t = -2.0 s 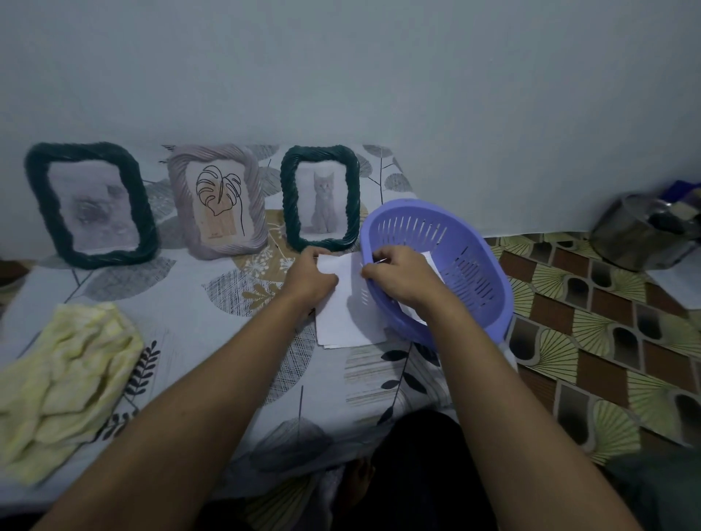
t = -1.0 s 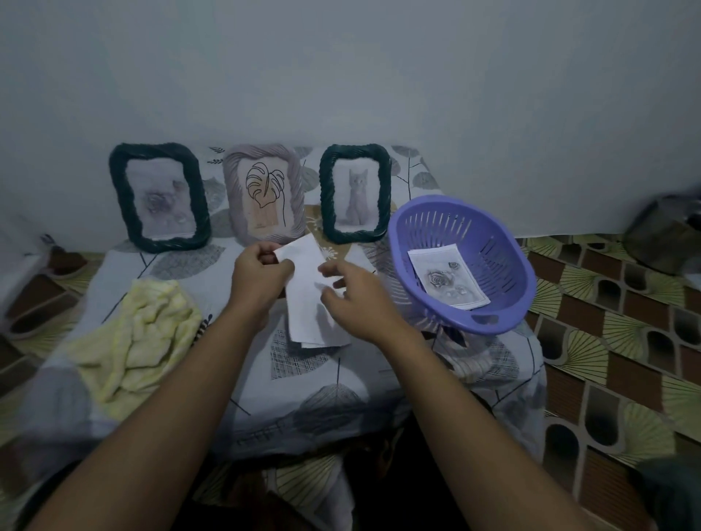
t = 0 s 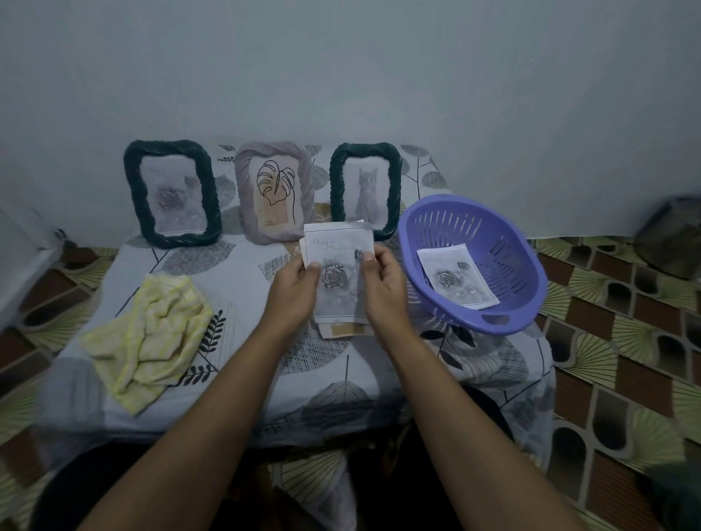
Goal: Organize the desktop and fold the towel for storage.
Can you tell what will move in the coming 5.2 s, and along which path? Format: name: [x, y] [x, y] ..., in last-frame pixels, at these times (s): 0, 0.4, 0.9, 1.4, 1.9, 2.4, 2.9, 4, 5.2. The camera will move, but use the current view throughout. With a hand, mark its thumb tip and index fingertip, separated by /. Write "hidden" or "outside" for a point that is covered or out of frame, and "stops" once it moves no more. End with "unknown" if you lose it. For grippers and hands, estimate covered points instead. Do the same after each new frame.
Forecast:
stack of paper picture prints: [338, 277] [335, 272] [342, 258] [448, 225] [470, 270] [463, 278] [462, 278] [458, 279] [448, 280]
yellow striped towel: [149, 337] [149, 337] [149, 337] [149, 337] [149, 337] [149, 337] [149, 337] [149, 337] [178, 321]
left hand: [316, 260]/[326, 261] [317, 265]/[321, 249] [322, 260]/[333, 247] [423, 222]/[415, 201] [451, 239]/[453, 249] [443, 238]/[455, 244] [442, 238]/[447, 234] [442, 232]/[451, 222] [170, 321]/[134, 303]
right hand: [364, 254]/[355, 252] [352, 273]/[353, 255] [364, 261]/[354, 254] [465, 234]/[454, 218] [475, 255]/[482, 249] [464, 261]/[468, 256] [472, 258]/[473, 243] [461, 265]/[457, 249] [207, 343]/[217, 310]

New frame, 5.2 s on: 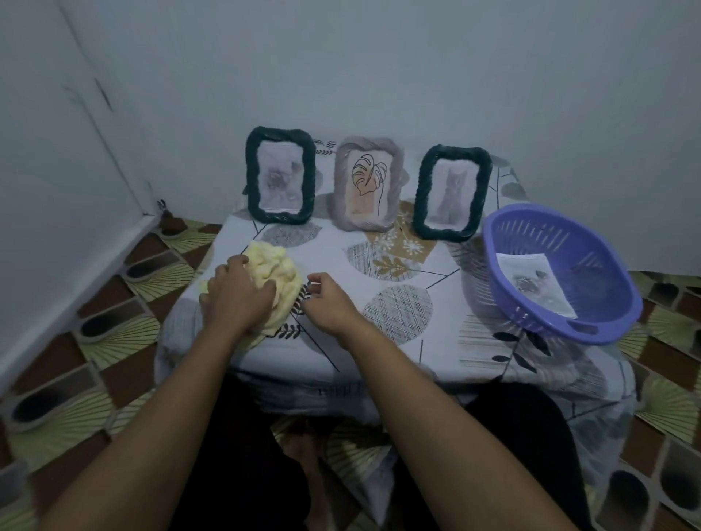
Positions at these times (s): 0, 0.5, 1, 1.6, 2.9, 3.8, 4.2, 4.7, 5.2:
yellow striped towel: [266, 287] [295, 297] [348, 275] [351, 277] [309, 291] [342, 278] [342, 260] [352, 241] [351, 253]
left hand: [272, 282]/[245, 263] [298, 278]/[295, 268] [336, 247]/[336, 262] [322, 227]/[337, 239] [270, 250]/[278, 259] [297, 249]/[268, 210] [286, 212]/[265, 199] [271, 178]/[267, 158] [267, 177]/[263, 162]
right hand: [301, 306]/[308, 281] [314, 277]/[309, 278] [415, 233]/[404, 240] [395, 266]/[400, 261] [389, 256]/[375, 261] [431, 254]/[458, 214] [448, 219]/[463, 206] [467, 199]/[480, 171] [456, 202]/[461, 180]

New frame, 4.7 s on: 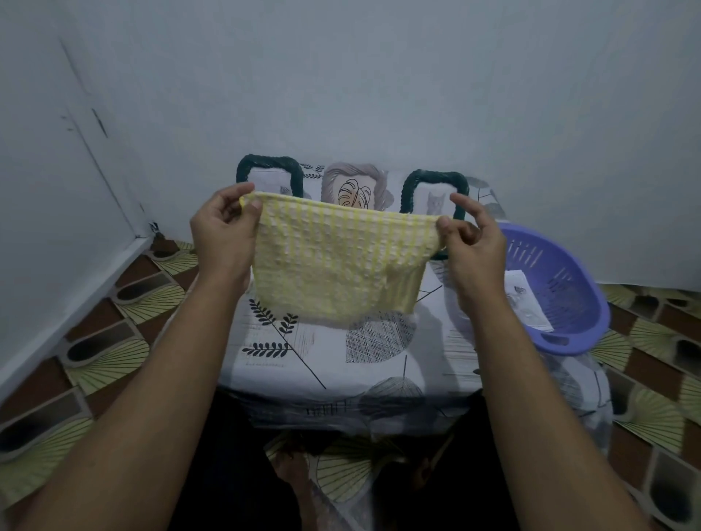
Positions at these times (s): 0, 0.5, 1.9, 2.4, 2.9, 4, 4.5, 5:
yellow striped towel: [337, 261] [336, 272] [338, 269] [342, 274] [343, 284] [347, 295] [327, 281] [344, 278]
left hand: [258, 204]/[254, 186] [254, 203]/[250, 189] [247, 210]/[246, 206] [261, 210]/[257, 212] [264, 221]/[260, 223] [351, 234]/[352, 224] [313, 221]/[321, 219] [317, 241]/[306, 218]
right hand: [440, 221]/[450, 196] [431, 223]/[434, 203] [433, 232]/[437, 226] [415, 223]/[423, 225] [419, 240]/[425, 244] [409, 211]/[392, 198] [353, 259]/[357, 247] [375, 245]/[386, 225]

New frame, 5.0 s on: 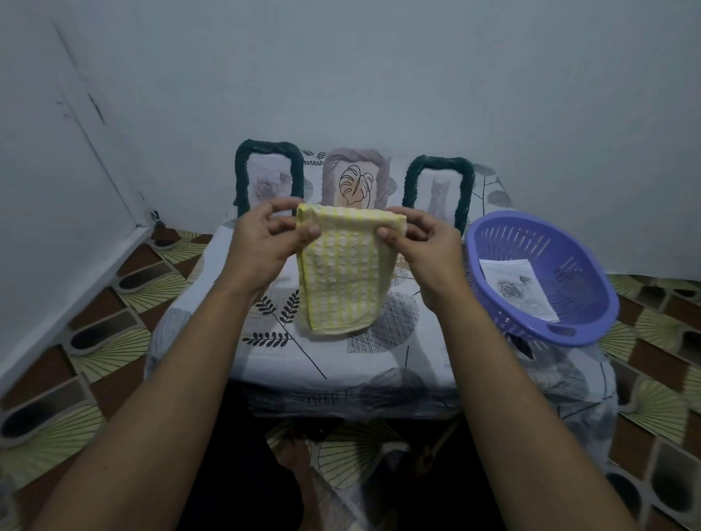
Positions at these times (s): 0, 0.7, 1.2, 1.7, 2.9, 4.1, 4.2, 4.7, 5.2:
yellow striped towel: [345, 267] [350, 231] [353, 302] [352, 292] [351, 294] [294, 303] [276, 303] [238, 280] [230, 277]
left hand: [317, 229]/[305, 205] [318, 231]/[316, 220] [328, 311]/[323, 309] [320, 271]/[317, 271] [343, 287]/[332, 264] [284, 278]/[286, 291] [261, 280]/[264, 293] [223, 270]/[216, 256] [262, 272]/[257, 252]
right hand: [377, 233]/[388, 212] [379, 223]/[383, 220] [386, 303]/[387, 304] [385, 281]/[389, 293] [371, 286]/[387, 267] [312, 270]/[310, 249] [309, 276]/[308, 259] [304, 289]/[310, 267] [304, 288]/[310, 267]

